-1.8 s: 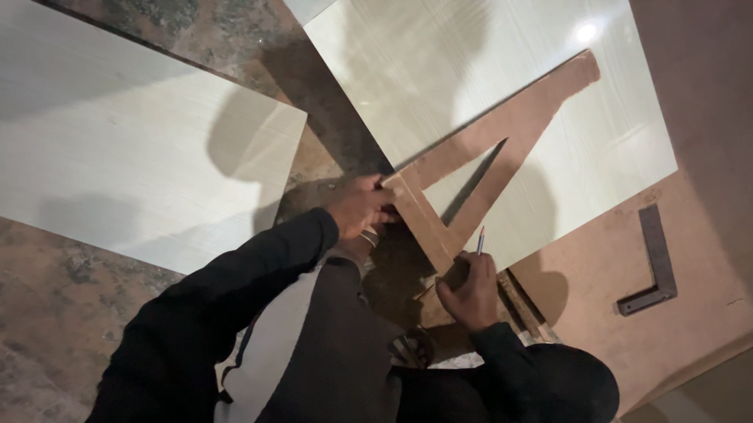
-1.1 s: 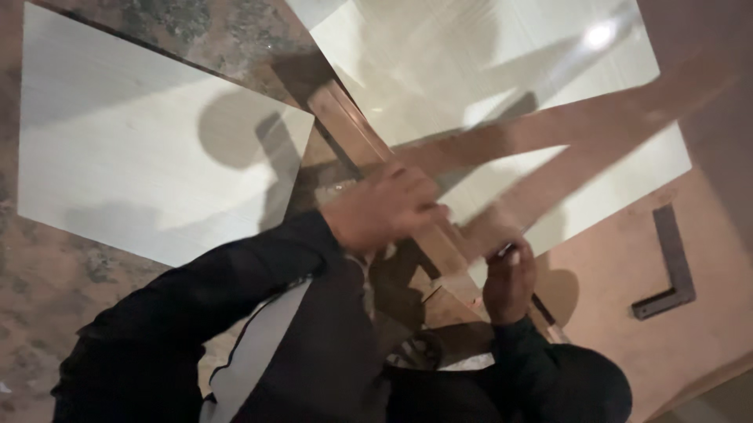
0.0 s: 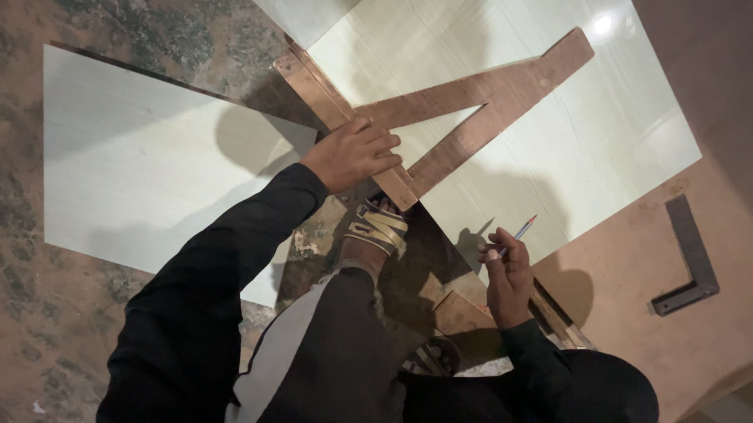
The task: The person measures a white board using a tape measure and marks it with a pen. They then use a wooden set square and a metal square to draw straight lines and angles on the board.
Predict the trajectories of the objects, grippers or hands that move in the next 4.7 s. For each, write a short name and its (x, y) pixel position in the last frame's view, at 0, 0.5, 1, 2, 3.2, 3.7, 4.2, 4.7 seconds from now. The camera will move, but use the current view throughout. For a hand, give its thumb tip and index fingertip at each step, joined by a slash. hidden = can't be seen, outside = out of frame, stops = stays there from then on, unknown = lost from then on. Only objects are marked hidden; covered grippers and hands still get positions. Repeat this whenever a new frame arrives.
wooden set square: (438, 120) (432, 116) (431, 109) (454, 131) (468, 160) (469, 161) (473, 164) (477, 166)
blue pen: (519, 234) (517, 234) (519, 238) (529, 242) (477, 238) (475, 238) (478, 245) (482, 246)
left hand: (378, 161)/(393, 158) (374, 164)/(391, 157) (378, 163)/(394, 157) (398, 210)/(421, 171) (413, 209)/(421, 210) (411, 210)/(414, 202) (416, 213)/(419, 203) (420, 215)/(422, 208)
right hand: (492, 252)/(497, 232) (488, 254)/(496, 232) (488, 258)/(496, 236) (502, 255)/(517, 238) (447, 277)/(464, 247) (448, 277)/(461, 249) (448, 279)/(463, 253) (451, 281)/(467, 254)

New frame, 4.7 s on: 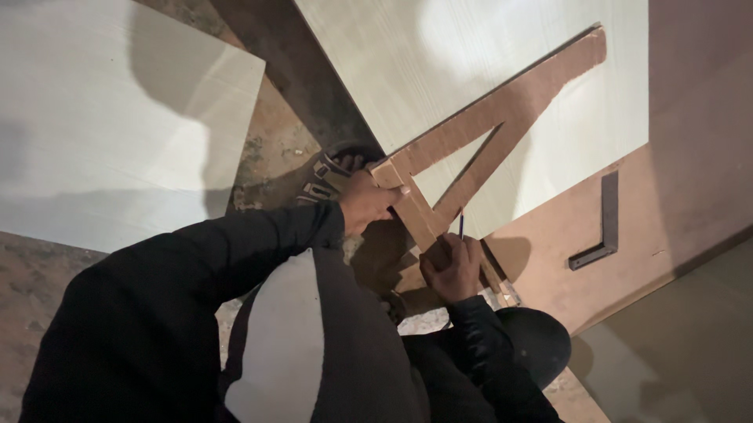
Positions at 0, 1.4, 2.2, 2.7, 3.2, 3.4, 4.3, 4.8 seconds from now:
wooden set square: (473, 143) (465, 148) (461, 154) (457, 154) (427, 240) (427, 234) (418, 236) (412, 236)
blue pen: (461, 227) (455, 231) (501, 222) (566, 170) hidden hidden hidden hidden
left hand: (406, 189)/(405, 178) (396, 195)/(397, 187) (393, 196)/(394, 189) (390, 196)/(391, 188) (386, 236)/(385, 225) (390, 232)/(391, 221) (383, 234)/(375, 226) (377, 221)/(372, 215)
right hand: (425, 258)/(446, 234) (422, 264)/(443, 240) (480, 237)/(489, 219) (577, 157)/(556, 151) (489, 124)/(499, 83) (473, 131)/(492, 81) (500, 97)/(530, 46) (527, 79)/(564, 26)

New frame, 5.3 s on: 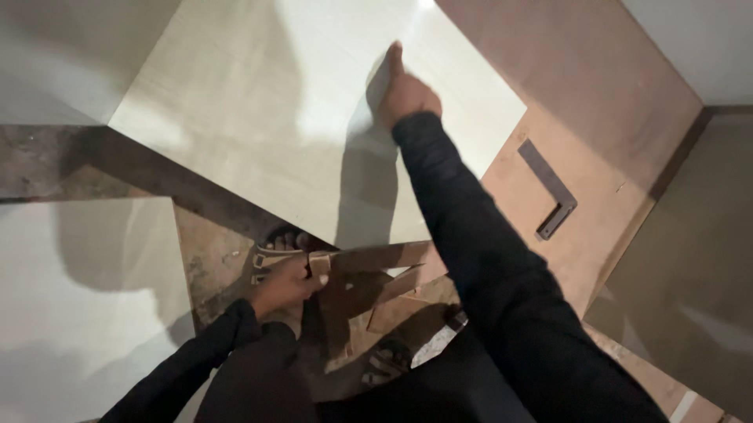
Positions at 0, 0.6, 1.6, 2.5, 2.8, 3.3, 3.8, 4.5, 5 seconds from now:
left hand: (325, 275)/(329, 264) (319, 262)/(311, 257) (317, 259)/(312, 246) (311, 266)/(311, 244) (313, 263)/(309, 243) (311, 261)/(306, 257) (309, 261)/(307, 250) (311, 264)/(304, 240) (305, 263)/(308, 251)
right hand: (391, 94)/(401, 44) (391, 136)/(394, 89) (381, 145)/(381, 91) (391, 114)/(397, 61) (400, 92)/(407, 37) (362, 182)/(359, 129) (357, 177)/(357, 127) (338, 224)/(325, 172) (329, 240)/(325, 185)

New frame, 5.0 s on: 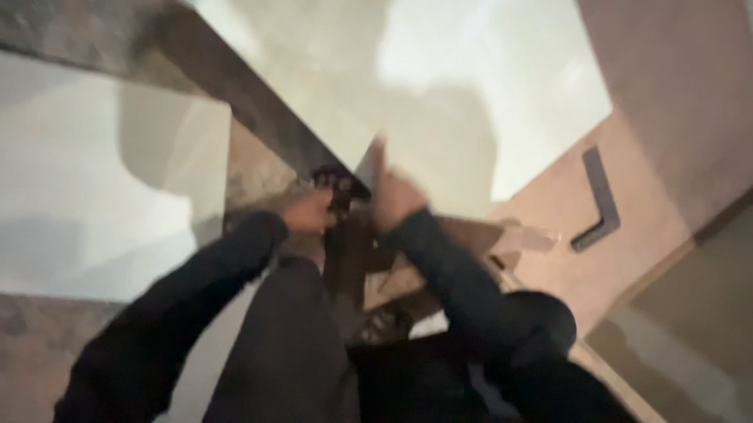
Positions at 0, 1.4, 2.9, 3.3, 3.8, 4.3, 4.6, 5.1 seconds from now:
left hand: (336, 214)/(340, 203) (341, 205)/(346, 193) (342, 201)/(346, 190) (344, 201)/(348, 188) (341, 206)/(346, 191) (339, 207)/(344, 196) (342, 204)/(341, 196) (343, 208)/(342, 189)
right hand: (371, 194)/(385, 136) (474, 46)/outside (447, 88)/(467, 31) (447, 78)/(479, 23) (476, 49)/(496, 5) (476, 52)/outside (422, 130)/(436, 74) (424, 130)/(441, 71)

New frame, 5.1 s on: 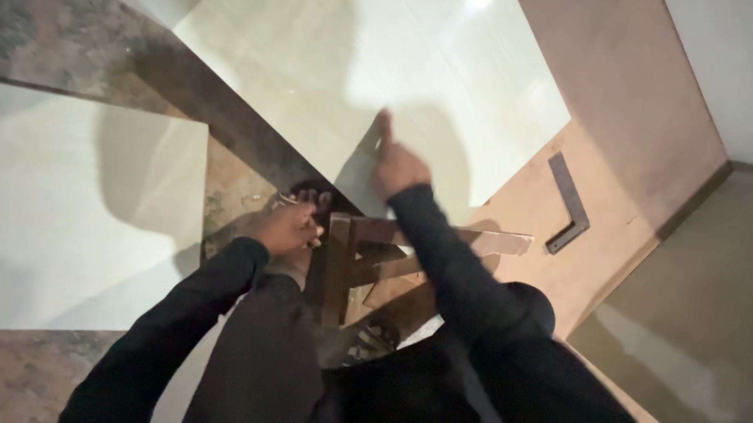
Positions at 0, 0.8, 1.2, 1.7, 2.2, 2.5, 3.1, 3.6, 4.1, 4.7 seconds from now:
wooden set square: (384, 253) (384, 253) (384, 253) (384, 253) (384, 253) (384, 253) (384, 253) (384, 253) (384, 253) (400, 244)
left hand: (318, 231)/(316, 213) (304, 264)/(314, 254) (312, 265)/(314, 255) (310, 269)/(314, 255) (312, 273)/(312, 261) (312, 272)/(314, 258) (312, 275)/(314, 262) (314, 276)/(309, 264) (334, 243)/(327, 214) (344, 230)/(341, 221)
right hand: (390, 152)/(401, 97) (398, 128)/(404, 82) (375, 154)/(378, 102) (380, 153)/(378, 98) (381, 151)/(384, 96) (372, 167)/(370, 118) (376, 155)/(381, 107) (390, 162)/(390, 118) (423, 115)/(425, 79) (373, 293)/(377, 287)

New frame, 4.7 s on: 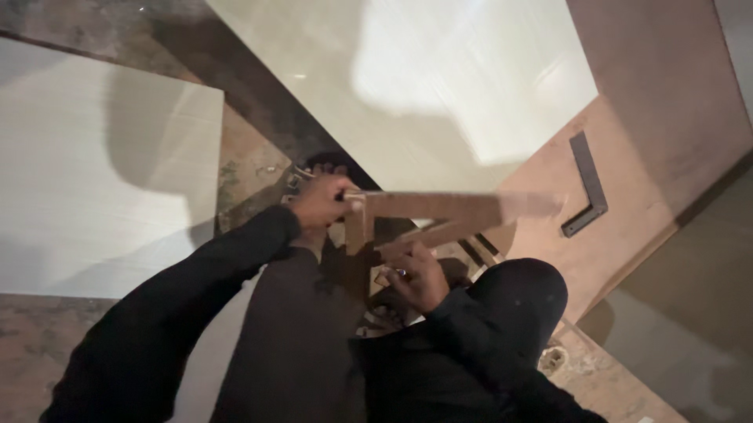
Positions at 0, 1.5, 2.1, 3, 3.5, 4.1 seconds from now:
wooden set square: (421, 226) (427, 123) (426, 128) (430, 130) stops
left hand: (360, 208)/(357, 199) (367, 170)/(361, 166) (366, 172)/(362, 168) (373, 175)/(366, 171) stops
right hand: (387, 273)/(391, 267) (411, 244)/(427, 222) (407, 249)/(427, 227) (409, 253)/(429, 230) stops

